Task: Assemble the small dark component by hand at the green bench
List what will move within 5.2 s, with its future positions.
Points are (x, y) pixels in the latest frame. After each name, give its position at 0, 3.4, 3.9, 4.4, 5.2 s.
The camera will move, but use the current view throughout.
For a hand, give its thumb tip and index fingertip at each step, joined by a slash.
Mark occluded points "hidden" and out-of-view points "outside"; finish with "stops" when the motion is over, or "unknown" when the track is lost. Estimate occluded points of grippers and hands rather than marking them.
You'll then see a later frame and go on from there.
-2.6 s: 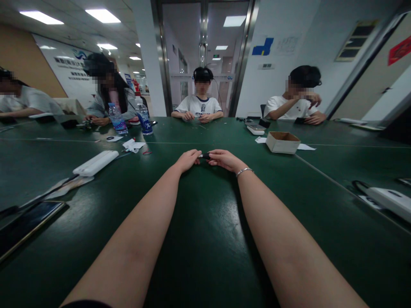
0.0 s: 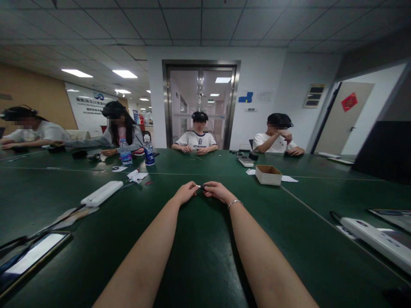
small black component with metal tip: (202, 187) (216, 192) (207, 190) (206, 188) (201, 190)
right hand: (204, 188)/(203, 185) (212, 198)/(213, 193) (204, 195)/(204, 190) (201, 195)/(203, 191) (204, 192)/(202, 189)

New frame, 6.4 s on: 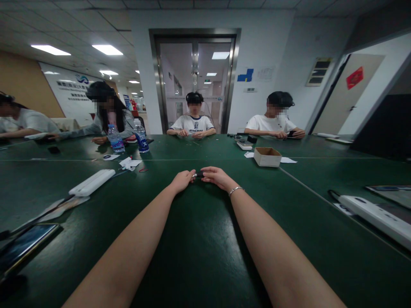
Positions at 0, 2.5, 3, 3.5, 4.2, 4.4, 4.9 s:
left hand: (195, 170)/(194, 180) outside/(195, 299) unknown

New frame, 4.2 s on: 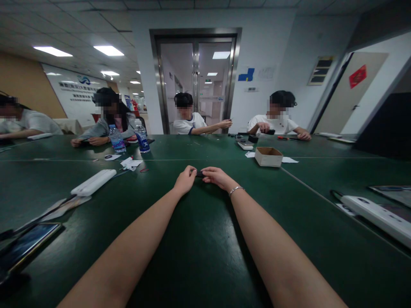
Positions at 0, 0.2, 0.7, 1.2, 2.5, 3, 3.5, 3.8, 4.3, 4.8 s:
left hand: (196, 171)/(196, 171) (196, 170)/(197, 173) (196, 171)/(197, 172) (196, 171)/(197, 170) (197, 170)/(196, 173) (198, 170)/(196, 176) (197, 170)/(194, 183) (195, 168)/(194, 183) (198, 173)/(196, 175) (195, 171)/(196, 172)

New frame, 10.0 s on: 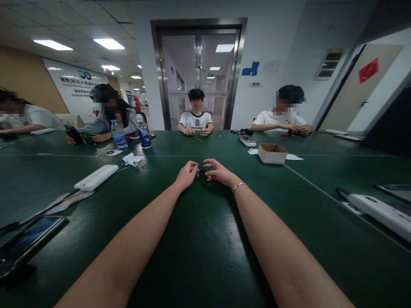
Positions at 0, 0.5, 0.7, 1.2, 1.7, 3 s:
right hand: (203, 172)/(203, 162) (204, 166)/(204, 167) (202, 172)/(204, 163) (204, 169)/(205, 166) (203, 171)/(205, 165) (203, 179)/(203, 172)

